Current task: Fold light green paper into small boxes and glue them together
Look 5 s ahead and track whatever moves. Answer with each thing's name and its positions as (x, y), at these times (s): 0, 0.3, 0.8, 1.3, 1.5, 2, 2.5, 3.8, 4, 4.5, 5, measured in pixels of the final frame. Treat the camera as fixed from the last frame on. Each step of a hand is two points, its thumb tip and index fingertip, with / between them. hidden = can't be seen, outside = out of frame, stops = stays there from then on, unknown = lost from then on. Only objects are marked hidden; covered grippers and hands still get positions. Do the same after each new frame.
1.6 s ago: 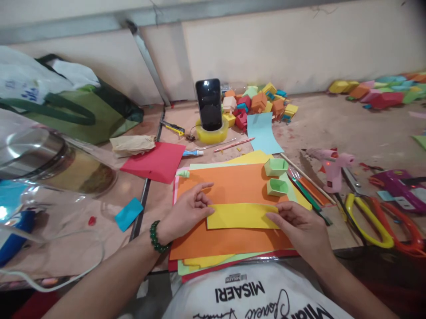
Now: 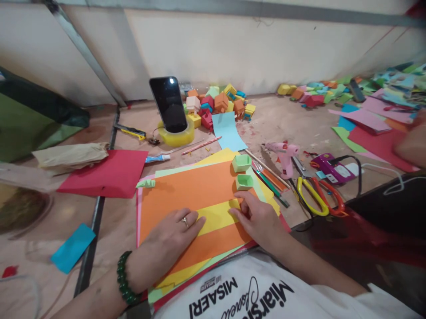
yellow and light green paper strip: (216, 217) (212, 218) (212, 215) (210, 215) (209, 215) (210, 215) (210, 216) (209, 215) (209, 216) (207, 216) (214, 214)
left hand: (186, 228)/(201, 222) (194, 236)/(203, 223) (189, 229)/(194, 237) (191, 219)/(190, 231) (192, 218)/(188, 232) (191, 219)/(185, 234) (191, 221)/(181, 238) (187, 235)/(199, 225) (164, 248)/(181, 235) (182, 243)/(196, 230) (183, 235)/(188, 234)
right hand: (234, 205)/(232, 200) (234, 223)/(223, 225) (228, 220)/(226, 222) (228, 211)/(229, 216) (230, 209)/(231, 216) (231, 210)/(234, 215) (231, 211)/(235, 218) (228, 230)/(220, 227) (243, 227)/(234, 225) (219, 235)/(212, 229) (246, 224)/(241, 228)

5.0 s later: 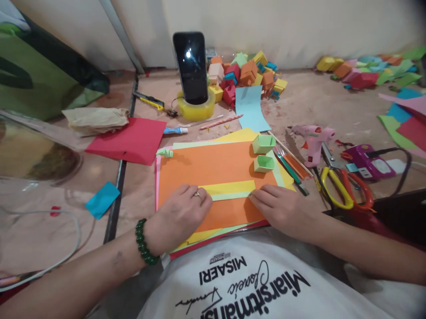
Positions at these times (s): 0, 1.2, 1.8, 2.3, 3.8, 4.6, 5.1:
yellow and light green paper strip: (228, 191) (224, 206) (229, 202) (226, 197) stops
left hand: (197, 204)/(201, 205) (224, 221)/(219, 211) (205, 212)/(216, 200) (205, 204)/(208, 206) (199, 200)/(211, 194) (199, 211)/(205, 208) (197, 209)/(201, 209)
right hand: (260, 204)/(253, 207) (239, 197)/(233, 198) (254, 206)/(242, 203) (249, 194)/(242, 199) (248, 189)/(242, 183) (254, 202)/(247, 203) (248, 200)/(253, 204)

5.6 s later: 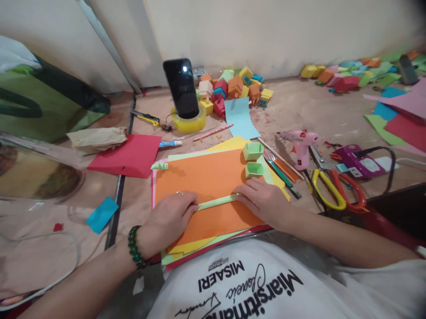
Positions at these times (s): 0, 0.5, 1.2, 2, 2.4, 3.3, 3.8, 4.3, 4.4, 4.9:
yellow and light green paper strip: (216, 202) (216, 200) (208, 205) (212, 209) (209, 152) (196, 200) (194, 206) (192, 210) stops
left hand: (193, 204)/(193, 211) (194, 203)/(197, 205) (193, 208)/(201, 206) (204, 211)/(205, 208) (204, 172)/(208, 172) (214, 188)/(213, 185) (212, 184)/(209, 184) (211, 182)/(211, 184) (210, 181)/(211, 185) (211, 179)/(211, 181)
right hand: (237, 194)/(238, 196) (225, 199)/(228, 192) (216, 200)/(224, 201) (224, 210)/(228, 210) (208, 164)/(211, 147) (194, 177)/(208, 171) (195, 169)/(209, 169) (194, 172)/(205, 175) stops

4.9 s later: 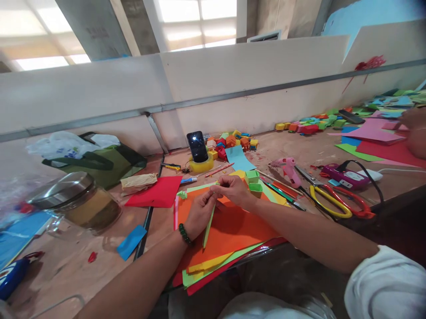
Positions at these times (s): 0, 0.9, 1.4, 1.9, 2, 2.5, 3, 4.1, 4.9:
yellow and light green paper strip: (210, 222) (210, 216) (223, 194) (220, 189) (221, 188) (223, 186) (216, 192) (214, 190) (211, 202)
left hand: (222, 191)/(223, 200) (223, 192)/(223, 200) (228, 197)/(226, 207) (226, 194)/(225, 207) (226, 195)/(225, 208) (220, 191)/(223, 198) (221, 194)/(223, 199) (219, 192)/(218, 197) (212, 190)/(213, 197)
right hand: (209, 187)/(219, 192) (211, 181)/(223, 187) (218, 169)/(232, 176) (213, 178)/(226, 183) (219, 169)/(229, 176) (215, 176)/(230, 180) (210, 189)/(217, 194) (211, 190)/(215, 192) (212, 197)/(209, 195)

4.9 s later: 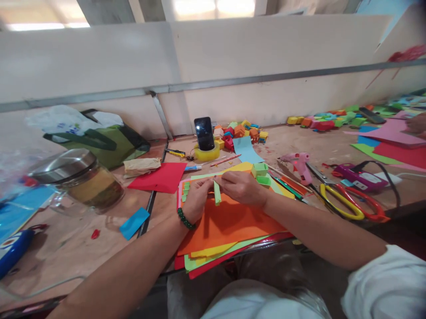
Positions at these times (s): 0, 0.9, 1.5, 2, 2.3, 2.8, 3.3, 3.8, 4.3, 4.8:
yellow and light green paper strip: (217, 191) (215, 190) (221, 185) (219, 196) (216, 196) (210, 192) (215, 191) (220, 193) (220, 189) (218, 179)
right hand: (218, 186)/(214, 183) (220, 187)/(212, 181) (220, 173)/(222, 180) (220, 191)/(221, 196) (221, 190)/(215, 189) (224, 181)/(220, 178) (217, 180)/(223, 186) (220, 180)/(230, 184) (218, 178)/(229, 183) (225, 167)/(227, 173)

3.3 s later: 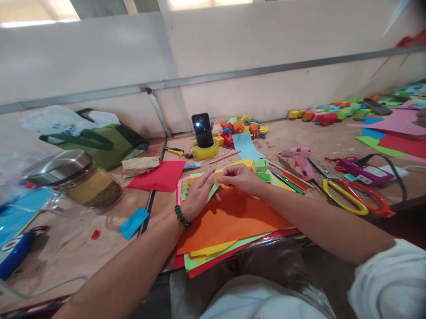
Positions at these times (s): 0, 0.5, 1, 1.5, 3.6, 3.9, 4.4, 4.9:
yellow and light green paper strip: (214, 190) (219, 191) (219, 187) (217, 177) (212, 188) (214, 186) (217, 182) (219, 182)
green craft knife: (288, 183) (288, 183) (288, 183) (288, 183) (289, 183) (260, 197) (254, 204) (244, 197)
left hand: (220, 173)/(223, 173) (229, 186)/(227, 195) (228, 185)/(225, 194) (225, 179)/(223, 183) (220, 182)/(226, 180) (223, 185)/(226, 183) (225, 187)/(229, 185) (225, 190)/(230, 186)
right hand: (215, 178)/(222, 184) (218, 177)/(229, 181) (217, 176)/(228, 180) (223, 164)/(226, 170) (301, 180)/(300, 181) (277, 208)/(262, 205) (252, 205)/(243, 205) (250, 203)/(242, 199)

